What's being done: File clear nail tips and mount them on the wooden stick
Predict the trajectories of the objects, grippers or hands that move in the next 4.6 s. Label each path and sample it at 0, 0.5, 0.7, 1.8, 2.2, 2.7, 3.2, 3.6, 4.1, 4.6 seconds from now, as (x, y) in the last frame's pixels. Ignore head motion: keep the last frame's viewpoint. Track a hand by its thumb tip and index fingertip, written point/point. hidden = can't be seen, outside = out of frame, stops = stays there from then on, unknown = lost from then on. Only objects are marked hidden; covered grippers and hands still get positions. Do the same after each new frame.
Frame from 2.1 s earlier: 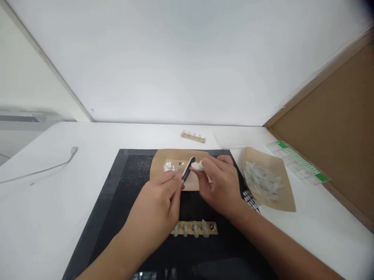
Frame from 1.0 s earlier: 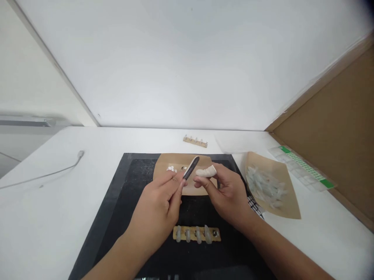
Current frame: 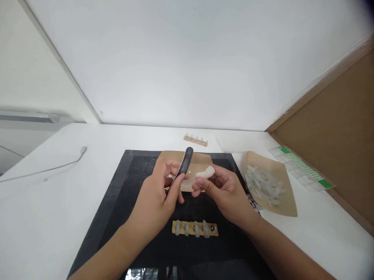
black nail file: (184, 166) (182, 166) (181, 166) (184, 166) (176, 160) (170, 159) (172, 166) (174, 168) (191, 177) (193, 180)
clear nail tip: (196, 179) (194, 181) (194, 180) (192, 182) (182, 173) (182, 172) (193, 182) (194, 187) (204, 182) (198, 178)
left hand: (183, 177)/(182, 167) (191, 185)/(195, 183) (191, 184)/(195, 184) (184, 183)/(190, 185) (180, 175)/(185, 174) (179, 174)/(180, 172) (193, 181)/(194, 186) (196, 184)/(194, 186) (191, 189)/(192, 167) (195, 190)/(202, 197)
right hand: (196, 179)/(198, 182) (195, 183)/(197, 185) (194, 184)/(197, 185) (192, 187)/(195, 187) (194, 183)/(199, 184) (196, 181)/(200, 183) (201, 183)/(206, 193) (203, 189)/(202, 193) (210, 181)/(210, 183) (204, 178)/(206, 188)

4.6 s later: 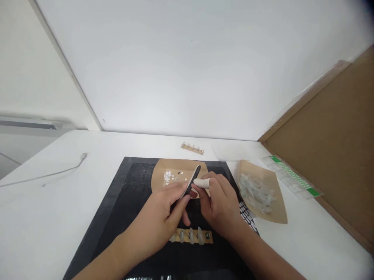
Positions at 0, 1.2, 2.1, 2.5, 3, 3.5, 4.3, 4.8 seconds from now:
black nail file: (189, 186) (185, 179) (186, 180) (187, 179) (184, 180) (183, 172) (186, 178) (186, 178)
clear nail tip: (193, 184) (190, 178) (189, 177) (190, 175) (186, 180) (192, 178) (188, 182) (187, 181)
left hand: (190, 195)/(197, 202) (183, 189)/(187, 201) (185, 189)/(186, 206) (185, 190)/(185, 205) (185, 188)/(184, 205) (180, 183)/(187, 179) (181, 187)/(192, 181) (180, 189)/(192, 178)
right hand: (198, 184)/(201, 194) (193, 179)/(199, 193) (193, 178)/(201, 192) (193, 177)/(201, 192) (192, 178)/(200, 193) (194, 177)/(196, 183) (193, 179)/(195, 189) (194, 177)/(198, 189)

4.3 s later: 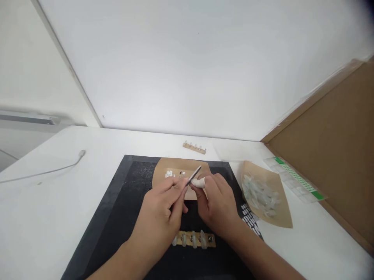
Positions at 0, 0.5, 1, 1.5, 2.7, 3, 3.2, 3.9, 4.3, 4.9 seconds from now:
black nail file: (190, 180) (190, 179) (192, 179) (191, 178) (162, 166) (141, 166) (143, 168) (155, 161) (143, 170) (128, 191)
clear nail tip: (191, 184) (191, 182) (194, 177) (195, 176) (197, 185) (199, 187) (198, 191) (196, 194) (198, 192) (202, 191)
left hand: (185, 190)/(196, 183) (184, 191)/(196, 180) (184, 191)/(197, 181) (185, 191)/(195, 199) (163, 171)/(166, 161) (143, 167)/(144, 162) (144, 170)/(145, 166) (158, 161)/(156, 160) (146, 162)/(142, 171) (189, 188)/(194, 186)
right hand: (197, 181)/(199, 191) (198, 179)/(202, 191) (198, 176)/(203, 190) (199, 177)/(205, 190) (200, 186)/(211, 197) (202, 187)/(214, 201) (201, 189)/(213, 203) (200, 193)/(210, 204) (202, 191)/(215, 205) (206, 190)/(218, 204)

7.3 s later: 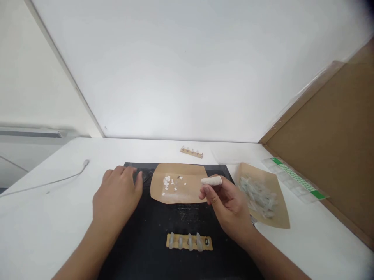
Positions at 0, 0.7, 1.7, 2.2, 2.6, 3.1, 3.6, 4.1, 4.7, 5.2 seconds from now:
black nail file: hidden (135, 184) (181, 186) (181, 186) (181, 186) (181, 187) (142, 169) (131, 200) stops
clear nail tip: (202, 187) (194, 191) (189, 183) (187, 183) (184, 185) (187, 183) (196, 183) (195, 190) (193, 201) (197, 207)
left hand: (139, 173)/(136, 174) (133, 184)/(133, 190) (180, 192)/(185, 197) (179, 192)/(184, 199) (177, 193)/(183, 200) (178, 192)/(183, 202) (143, 173)/(143, 165) (170, 181)/(172, 183) (191, 198)/(199, 196) (197, 207)/(201, 202)
right hand: (205, 187)/(203, 188) (198, 189)/(200, 197) (193, 183)/(195, 191) (190, 182)/(192, 193) (188, 184)/(191, 196) (190, 181)/(194, 192) (197, 184)/(201, 186) (197, 188)/(203, 194) (200, 200)/(205, 211) (194, 209)/(207, 198)

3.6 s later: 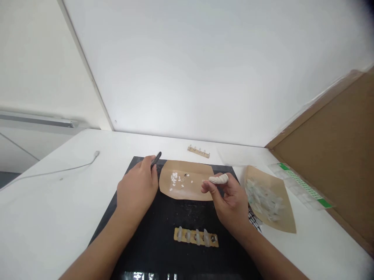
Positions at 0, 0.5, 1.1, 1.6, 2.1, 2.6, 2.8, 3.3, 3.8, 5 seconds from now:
black nail file: (152, 164) (139, 193) stops
clear nail tip: (205, 181) (205, 188) (203, 198) (207, 204) (210, 212) (217, 235) (215, 234) (214, 238) (215, 238) (215, 244)
left hand: (153, 168)/(153, 161) (181, 177)/(182, 179) (202, 194)/(210, 194) (208, 204)/(211, 200) (209, 208)/(205, 211) (218, 273)/(208, 230) (214, 271)/(206, 232) (215, 266)/(212, 240) (215, 252)/(214, 245) (215, 257)/(217, 242)
right hand: (206, 183)/(210, 185) (207, 186)/(213, 192) (210, 197)/(215, 209) (204, 206)/(217, 197) (207, 221)/(215, 204) (212, 247)/(221, 230) (211, 246)/(219, 231) (209, 248)/(219, 232) (210, 246)/(220, 238) (220, 249)/(228, 236)

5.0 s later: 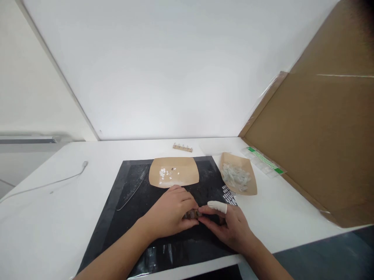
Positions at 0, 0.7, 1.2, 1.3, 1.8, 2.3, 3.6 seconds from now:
left hand: (199, 223)/(200, 211) (202, 221)/(197, 216) (198, 219)/(197, 216) (197, 218)/(196, 216) (201, 227)/(197, 218) (200, 222)/(199, 216) (197, 222)/(197, 215)
right hand: (204, 218)/(206, 204) (203, 217)/(202, 221) (199, 215)/(207, 222) (200, 214)/(209, 221) (203, 217)/(204, 220) (203, 219)/(203, 214) (201, 216)/(201, 209)

